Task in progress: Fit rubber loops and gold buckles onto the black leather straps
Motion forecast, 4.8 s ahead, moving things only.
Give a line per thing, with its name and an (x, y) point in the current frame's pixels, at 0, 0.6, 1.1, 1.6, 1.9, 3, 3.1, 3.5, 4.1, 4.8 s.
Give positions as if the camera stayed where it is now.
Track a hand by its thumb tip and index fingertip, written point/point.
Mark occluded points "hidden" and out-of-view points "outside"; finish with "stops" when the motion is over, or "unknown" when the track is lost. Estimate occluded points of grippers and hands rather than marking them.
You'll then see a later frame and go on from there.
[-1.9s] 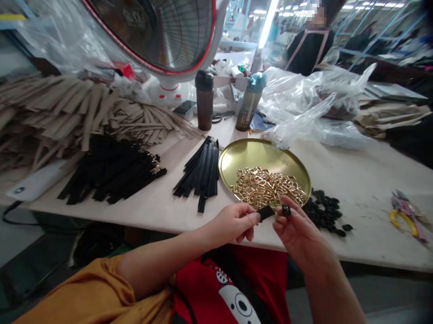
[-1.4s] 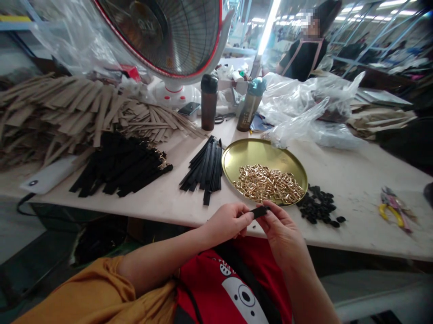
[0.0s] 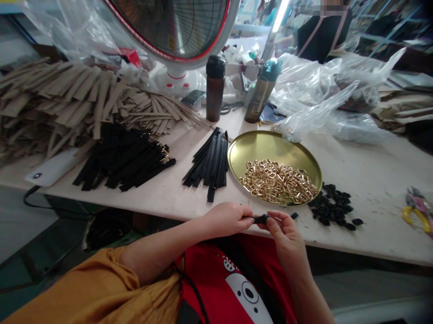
black leather strap: (258, 220) (263, 225) (263, 224) (266, 224) (267, 226) (254, 227) (254, 226) (254, 233) (256, 245) (255, 259)
black rubber loop: (265, 219) (269, 223) (266, 223) (268, 224) (265, 226) (260, 232) (261, 232) hidden hidden hidden
gold buckle: hidden hidden hidden hidden (257, 221) (262, 226) (263, 225) (272, 230) (273, 252) (273, 263)
left hand: (254, 222)/(252, 229) (260, 226)/(259, 234) (265, 227)/(265, 234) (264, 225)/(263, 233) (260, 230)/(266, 222) (255, 230)/(251, 227) (254, 231)/(250, 228) (258, 245)/(257, 240) (250, 247)/(251, 245) (246, 259)/(255, 258)
right hand: (267, 219)/(268, 216) (275, 223)/(270, 220) (270, 221)/(265, 219) (271, 223)/(270, 224) (270, 224)/(267, 222) (261, 230)/(257, 225) (264, 228)/(259, 225) (260, 229)/(261, 223) (254, 243)/(256, 242) (253, 258)/(252, 250)

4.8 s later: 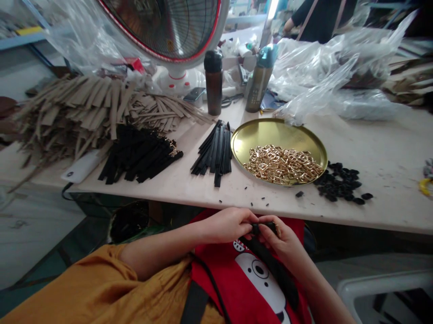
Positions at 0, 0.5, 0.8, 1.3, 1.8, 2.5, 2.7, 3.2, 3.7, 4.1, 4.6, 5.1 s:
black leather strap: (260, 229) (270, 256) (273, 266) (265, 251) (256, 250) (255, 259) (259, 248) (245, 223) (239, 215) (245, 211) (252, 219) (251, 219)
gold buckle: (277, 230) (295, 263) (297, 278) (286, 255) (279, 255) (282, 273) (282, 262) (262, 232) (256, 217) (261, 209) (270, 219) (269, 223)
left hand: (251, 228)/(260, 228) (263, 252)/(263, 251) (264, 263)/(256, 267) (260, 261)/(250, 257) (252, 261)/(243, 258) (247, 265)/(241, 268) (249, 255)/(244, 257) (237, 224)/(234, 231) (234, 217)/(230, 225) (240, 213)/(237, 222) (245, 223)/(242, 232) (245, 222)/(242, 230)
right hand: (258, 227)/(257, 223) (270, 254)/(268, 252) (271, 268)/(270, 262) (270, 249)/(265, 249) (259, 251)/(256, 247) (255, 259)/(257, 249) (258, 248)/(259, 243) (245, 226)/(245, 221) (239, 216)/(241, 217) (246, 209)/(244, 210) (249, 222)/(250, 223) (249, 219)/(250, 222)

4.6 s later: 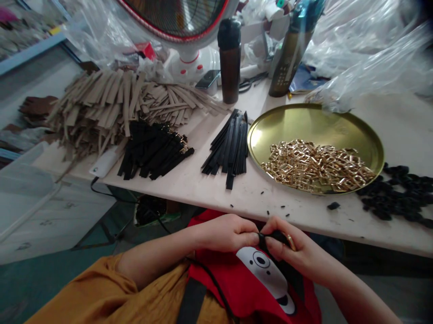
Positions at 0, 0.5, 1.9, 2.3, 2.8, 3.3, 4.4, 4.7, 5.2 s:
black leather strap: (267, 237) (266, 236) (255, 241) (251, 235) (250, 235) (253, 241) (259, 212) (259, 192) (259, 192)
black rubber loop: hidden hidden hidden hidden hidden hidden (267, 216) (268, 190) (268, 190)
gold buckle: (290, 241) (288, 245) (277, 253) (275, 246) (272, 241) (269, 251) (285, 219) (274, 189) (274, 189)
left hand: (258, 241)/(253, 249) (258, 239)/(253, 246) (246, 246)/(242, 260) (246, 248)/(245, 249) (249, 248)/(244, 243) (246, 251)/(236, 247) (254, 215)/(248, 212) (241, 172)/(236, 171) (219, 149)/(219, 146)
right hand: (263, 241)/(264, 240) (262, 237)/(264, 238) (257, 243)/(250, 230) (258, 234)/(251, 226) (257, 232)/(251, 226) (253, 247)/(252, 247) (270, 218)/(267, 219) (282, 199)/(281, 194) (279, 203)/(278, 197)

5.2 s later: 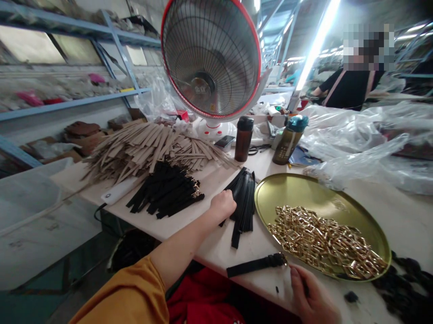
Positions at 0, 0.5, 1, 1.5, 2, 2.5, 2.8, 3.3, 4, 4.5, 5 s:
black leather strap: (230, 200) (287, 281) (288, 274) (304, 280) (298, 283) (289, 292) (292, 297) (301, 278) (290, 277) (291, 281) (291, 281)
black rubber loop: (351, 297) (351, 297) (351, 297) (355, 292) (320, 287) (296, 294) (299, 300) (355, 287) (341, 283) stops
left hand: (231, 201)/(231, 197) (265, 277)/(261, 282) (282, 278)/(275, 287) (297, 289)/(299, 296) (292, 290)/(290, 300) (289, 297)/(279, 302) (290, 300)/(280, 307) (299, 278)/(291, 289) (289, 279)/(281, 291) (291, 284)/(281, 297) (290, 284)/(280, 296)
right hand: (292, 278)/(290, 269) (318, 282)/(312, 274) (370, 308)/(367, 299) (356, 298)/(359, 304) (327, 290)/(321, 277) (302, 296)/(299, 285) (302, 302)/(299, 291) (364, 299)/(363, 286) (400, 284)/(405, 290) (427, 263)/(427, 265) outside

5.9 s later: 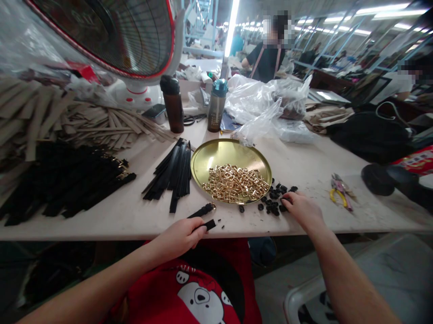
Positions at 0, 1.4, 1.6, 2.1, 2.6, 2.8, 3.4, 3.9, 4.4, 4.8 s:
black leather strap: (208, 226) (223, 205) (217, 208) (215, 215) (217, 222) (220, 218) (209, 201) (205, 209) (193, 220) (203, 192)
black rubber loop: (282, 202) (233, 203) (225, 207) (223, 212) (223, 220) (225, 216) (208, 202) (204, 209) (192, 221) hidden
gold buckle: hidden hidden hidden hidden hidden hidden hidden hidden (253, 174) (215, 198)
left hand: (207, 228)/(201, 240) (222, 210)/(220, 220) (217, 213)/(217, 222) (214, 220)/(217, 225) (218, 228)/(221, 229) (214, 226)/(220, 211) (206, 206)/(209, 211) (200, 217)/(202, 224) (188, 227)/(191, 234) (207, 202)/(207, 198)
right hand: (284, 199)/(285, 198) (235, 205)/(233, 196) (228, 207)/(227, 201) (225, 212)/(225, 207) (225, 219)/(224, 215) (223, 218)/(222, 214) (265, 170)/(261, 169) (276, 181)/(277, 176) (253, 172)/(256, 174) (216, 197)/(218, 197)

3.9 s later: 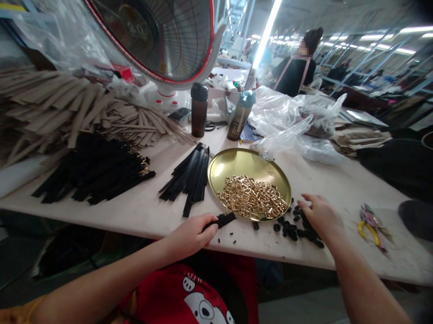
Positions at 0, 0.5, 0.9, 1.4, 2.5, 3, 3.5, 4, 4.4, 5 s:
black leather strap: (222, 221) (210, 230) (224, 202) (214, 206) (215, 229) (214, 233) (221, 235) (220, 238) (225, 239) (227, 230)
black rubber loop: (221, 221) (209, 231) hidden hidden hidden hidden hidden hidden hidden hidden
gold buckle: hidden (271, 189) (234, 211) (220, 217) (223, 227) (218, 239) (214, 240) (213, 243) (219, 240) hidden
left hand: (217, 228)/(217, 235) (205, 238)/(206, 245) (228, 214)/(226, 209) (215, 216)/(216, 218) (211, 236)/(214, 236) (214, 239)/(212, 244) (213, 243)/(211, 248) (214, 247)/(211, 250) (222, 248)/(218, 249) (226, 235)/(227, 237)
right hand: (296, 201)/(297, 196) (271, 187)/(274, 190) (236, 210)/(237, 210) (216, 228)/(215, 208) (223, 229)/(223, 222) (220, 229)/(218, 232) (221, 238)/(219, 244) (216, 242)/(216, 241) (224, 240)/(224, 240) (276, 231)/(278, 230)

